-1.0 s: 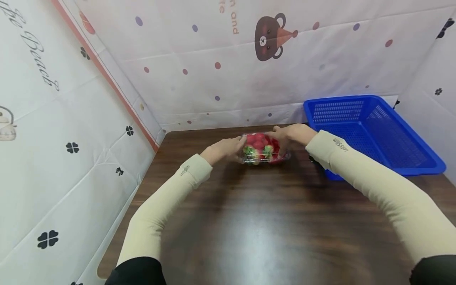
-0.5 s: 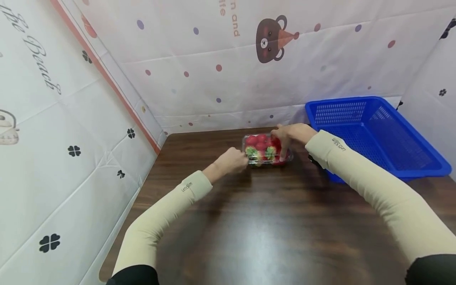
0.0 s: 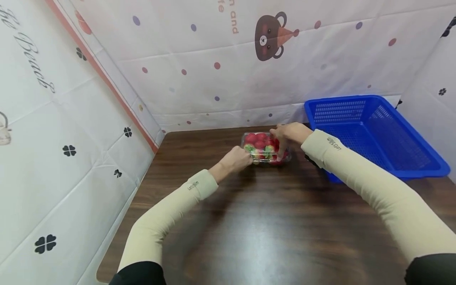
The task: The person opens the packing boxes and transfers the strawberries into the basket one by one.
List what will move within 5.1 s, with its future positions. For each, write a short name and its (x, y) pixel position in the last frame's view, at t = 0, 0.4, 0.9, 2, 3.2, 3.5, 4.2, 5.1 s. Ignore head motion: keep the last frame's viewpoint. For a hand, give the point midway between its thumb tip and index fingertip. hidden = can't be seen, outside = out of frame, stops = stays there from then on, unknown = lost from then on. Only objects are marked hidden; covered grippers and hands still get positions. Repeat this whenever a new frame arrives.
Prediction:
left hand: (247, 161) (246, 162) (246, 164) (248, 165) (245, 154) (245, 153) (247, 153) (249, 139)

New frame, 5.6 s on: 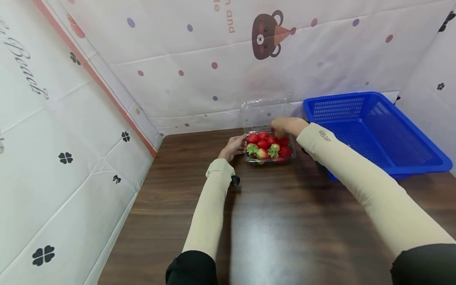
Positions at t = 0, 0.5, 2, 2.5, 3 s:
half-pale strawberry: (280, 134) (281, 136) (321, 127) (326, 137) (326, 138)
right hand: (279, 134) (281, 138) (326, 127) (329, 135) unknown

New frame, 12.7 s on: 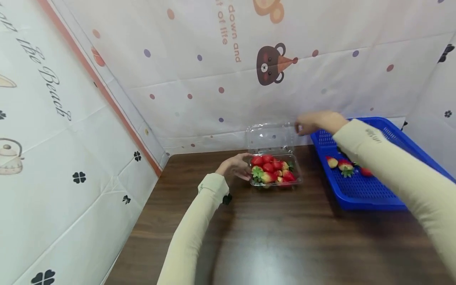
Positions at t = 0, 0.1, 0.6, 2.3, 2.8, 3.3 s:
red strawberry: (268, 158) (268, 158) (268, 158) (358, 165) (356, 169) (356, 169)
right hand: (303, 136) (285, 145) (267, 161) (360, 165) (361, 157) unknown

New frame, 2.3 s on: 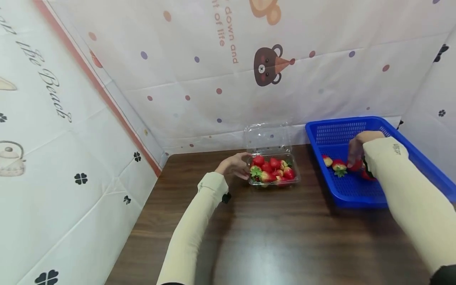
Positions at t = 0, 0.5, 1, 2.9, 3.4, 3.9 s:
red strawberry: (275, 162) (275, 162) (275, 162) hidden hidden (339, 160)

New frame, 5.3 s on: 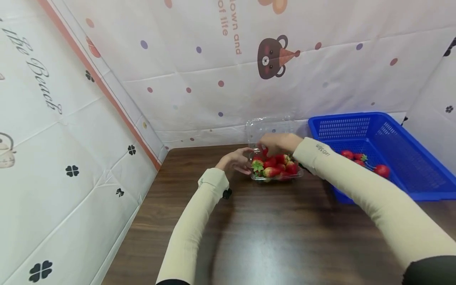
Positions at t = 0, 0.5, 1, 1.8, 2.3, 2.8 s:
red strawberry: (264, 150) (305, 144) (351, 138) (341, 152) stops

